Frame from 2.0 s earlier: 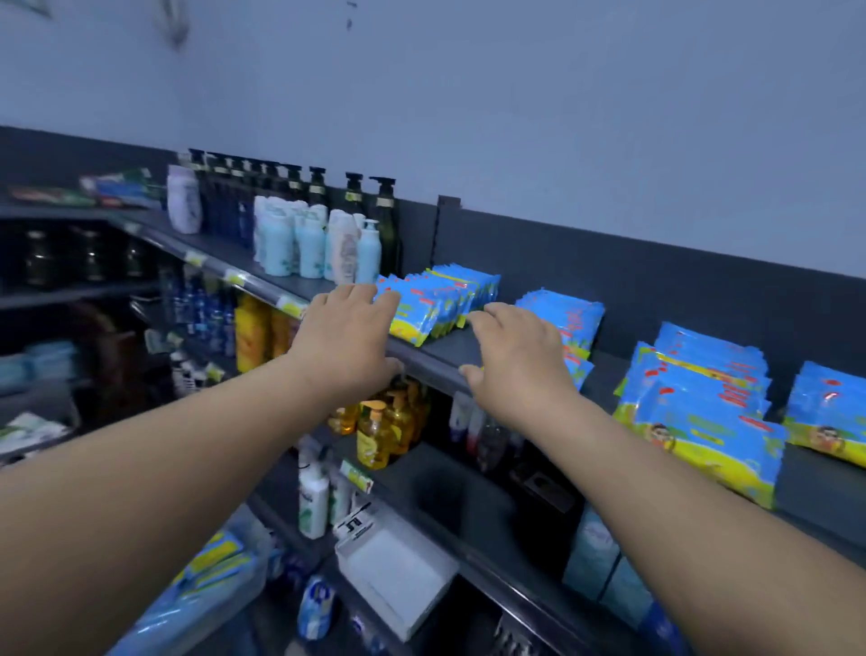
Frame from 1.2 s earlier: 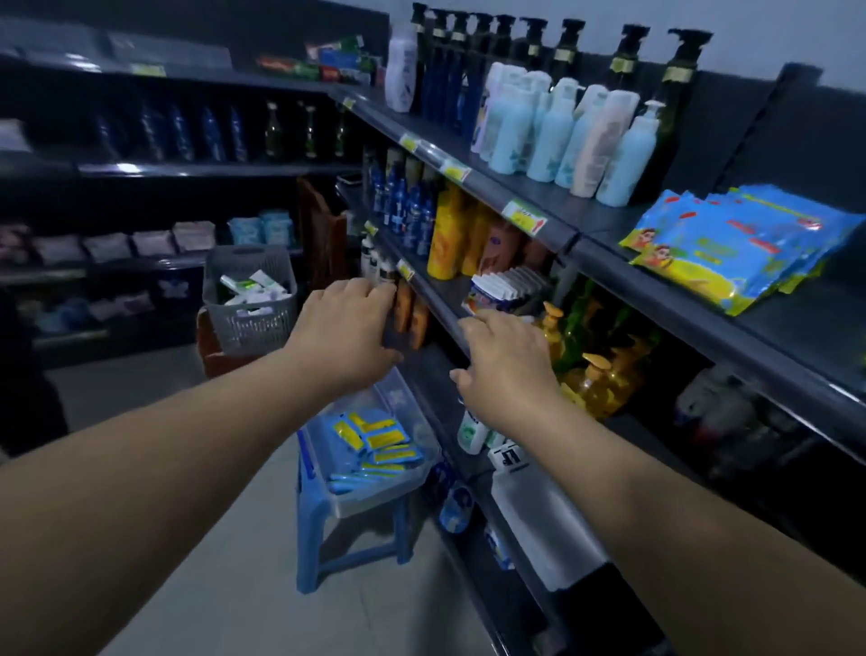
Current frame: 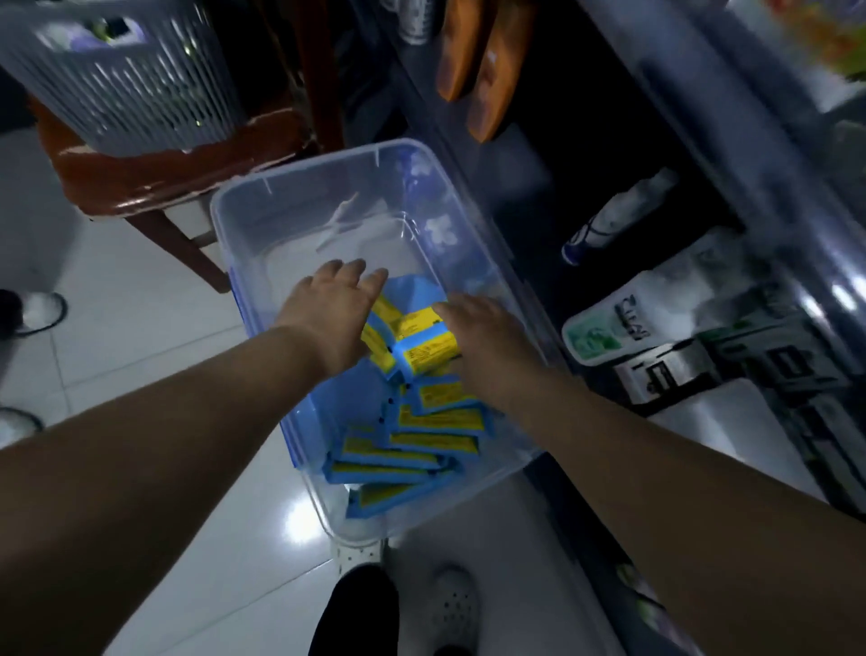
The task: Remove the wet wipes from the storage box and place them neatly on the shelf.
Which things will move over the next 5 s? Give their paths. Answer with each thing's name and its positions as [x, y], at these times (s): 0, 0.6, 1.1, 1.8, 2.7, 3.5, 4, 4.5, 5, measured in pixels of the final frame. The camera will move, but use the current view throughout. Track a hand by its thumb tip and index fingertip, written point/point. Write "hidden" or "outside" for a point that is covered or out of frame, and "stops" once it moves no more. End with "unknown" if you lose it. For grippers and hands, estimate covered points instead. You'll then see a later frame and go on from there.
blue and yellow wet wipes pack: [380, 335] [376, 346] [377, 292] hidden hidden hidden hidden hidden hidden
blue and yellow wet wipes pack: [425, 341] [410, 340] [427, 283] hidden hidden hidden hidden hidden hidden
left hand: [368, 347]/[379, 260] [364, 349]/[384, 298] [386, 321]/[352, 259] unknown
right hand: [455, 354]/[435, 296] [423, 356]/[410, 299] [408, 293]/[438, 266] unknown

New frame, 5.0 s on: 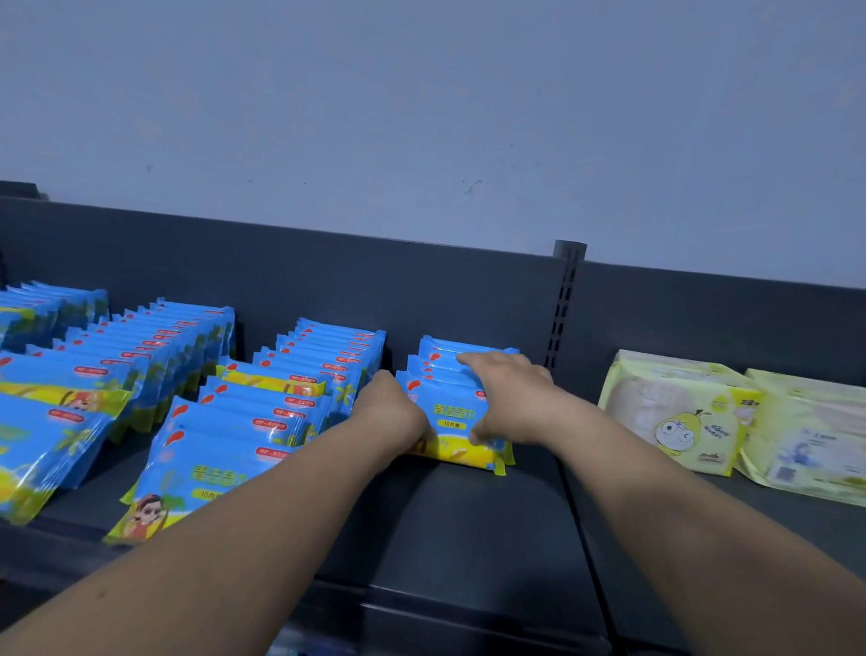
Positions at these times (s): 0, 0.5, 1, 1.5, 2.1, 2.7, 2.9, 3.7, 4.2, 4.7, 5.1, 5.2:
blue and yellow wet wipes pack: [453, 423] [452, 433] [429, 447] stops
left hand: [428, 429]/[402, 396] [421, 415]/[399, 340] [208, 401]/[174, 291] outside unknown
right hand: [469, 433]/[459, 350] [440, 425]/[457, 347] [257, 380]/[267, 311] outside unknown

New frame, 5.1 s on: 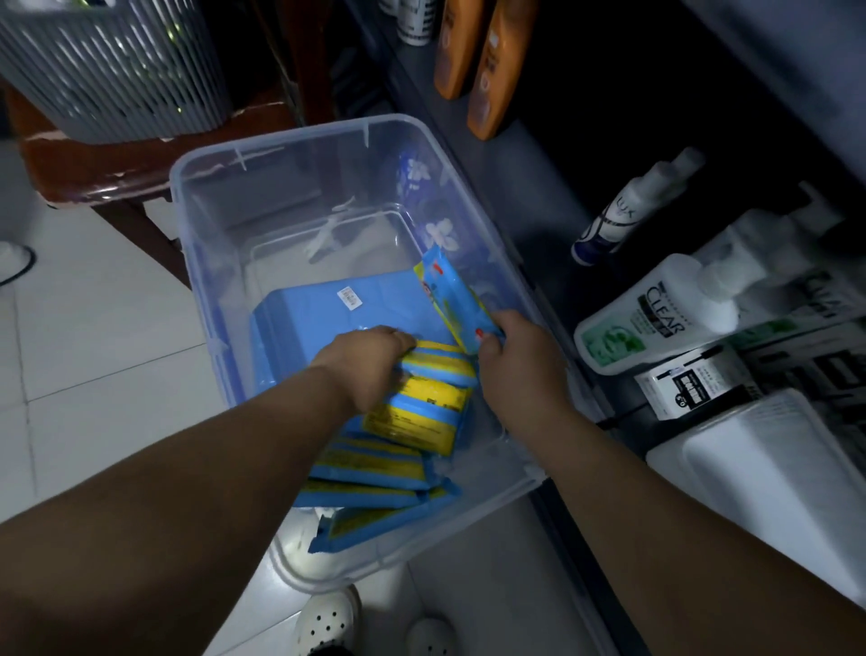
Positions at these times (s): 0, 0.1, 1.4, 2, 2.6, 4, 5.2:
left hand: [405, 371]/[415, 336] [400, 351]/[406, 335] unknown

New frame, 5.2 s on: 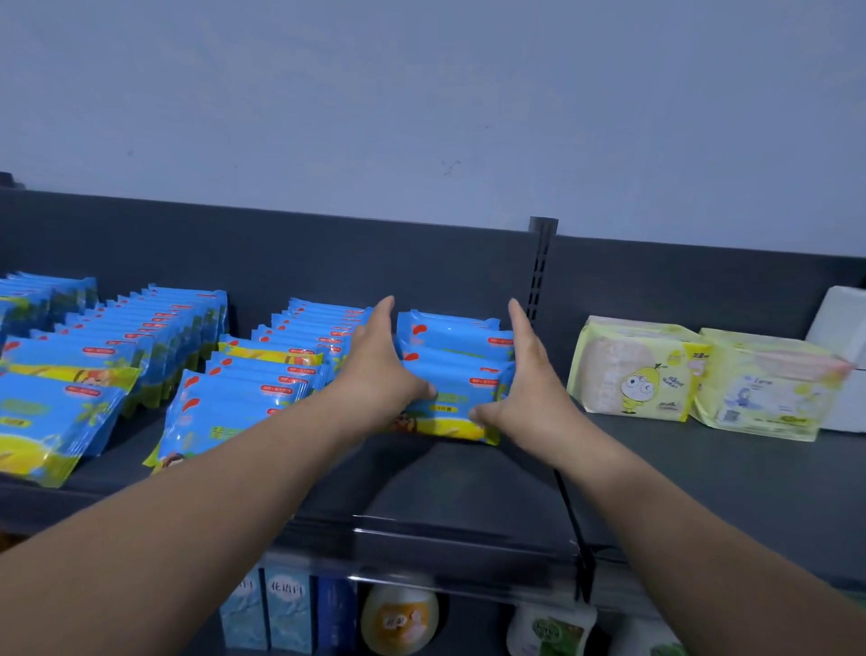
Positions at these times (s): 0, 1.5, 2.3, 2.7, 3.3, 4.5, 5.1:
blue and yellow wet wipes pack: [453, 383] [438, 414] [301, 440] hidden hidden hidden hidden
blue and yellow wet wipes pack: [451, 406] [437, 444] [413, 451] stops
left hand: [438, 395]/[387, 301] [418, 411]/[397, 327] outside outside unknown
right hand: [471, 418]/[510, 304] [431, 408]/[470, 329] outside outside outside outside outside

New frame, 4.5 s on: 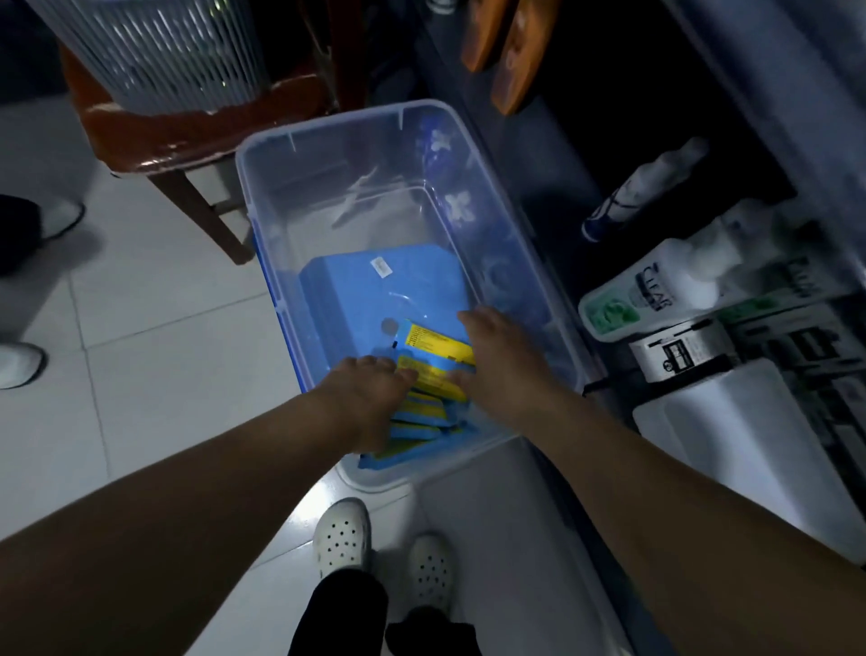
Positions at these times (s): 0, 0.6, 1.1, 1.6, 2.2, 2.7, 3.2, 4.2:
blue and yellow wet wipes pack: [422, 404] [417, 327] [538, 144] hidden hidden hidden hidden hidden
blue and yellow wet wipes pack: [410, 431] [405, 357] [442, 215] hidden hidden hidden hidden hidden
left hand: [380, 427]/[412, 369] [382, 344]/[393, 331] [490, 260]/[491, 187] unknown
right hand: [445, 371]/[460, 308] [442, 310]/[454, 273] [545, 215]/[682, 11] unknown

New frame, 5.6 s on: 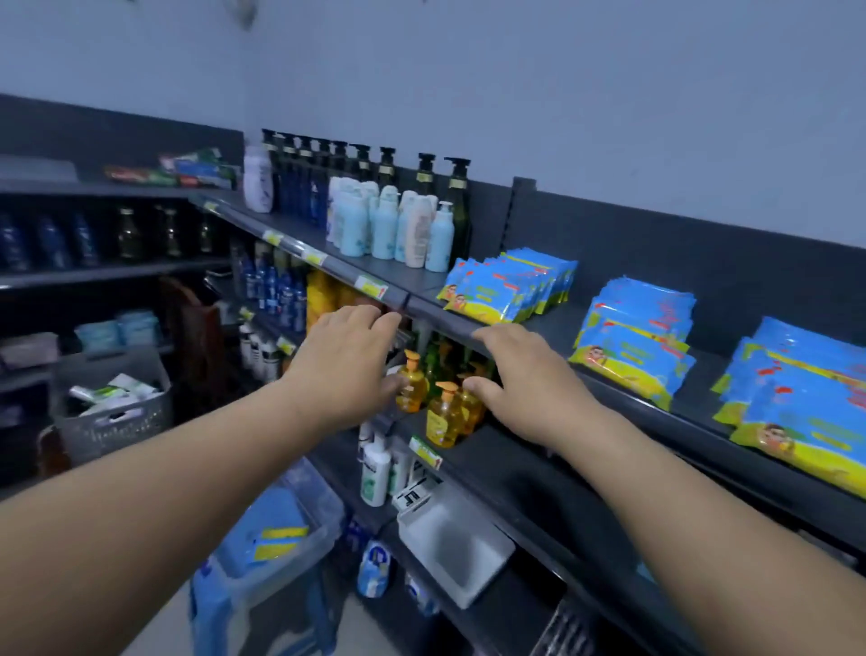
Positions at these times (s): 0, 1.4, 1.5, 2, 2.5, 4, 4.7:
blue and yellow wet wipes pack: [277, 544] [277, 544] [277, 544] [277, 544] [268, 546] [272, 526] [244, 372]
blue and yellow wet wipes pack: hidden [254, 558] [254, 558] [254, 558] [247, 574] [265, 448] [261, 345]
left hand: [413, 375]/[399, 312] [245, 477]/[235, 452] [250, 494]/[240, 471] [253, 532]/[244, 507] [249, 538]/[237, 512] [260, 524]/[253, 505] [253, 363]/[250, 365]
right hand: [461, 375]/[471, 330] [271, 471]/[276, 449] [272, 484]/[276, 463] [266, 555]/[269, 531] [263, 573]/[264, 558] [283, 454]/[286, 463] [276, 348]/[280, 360]

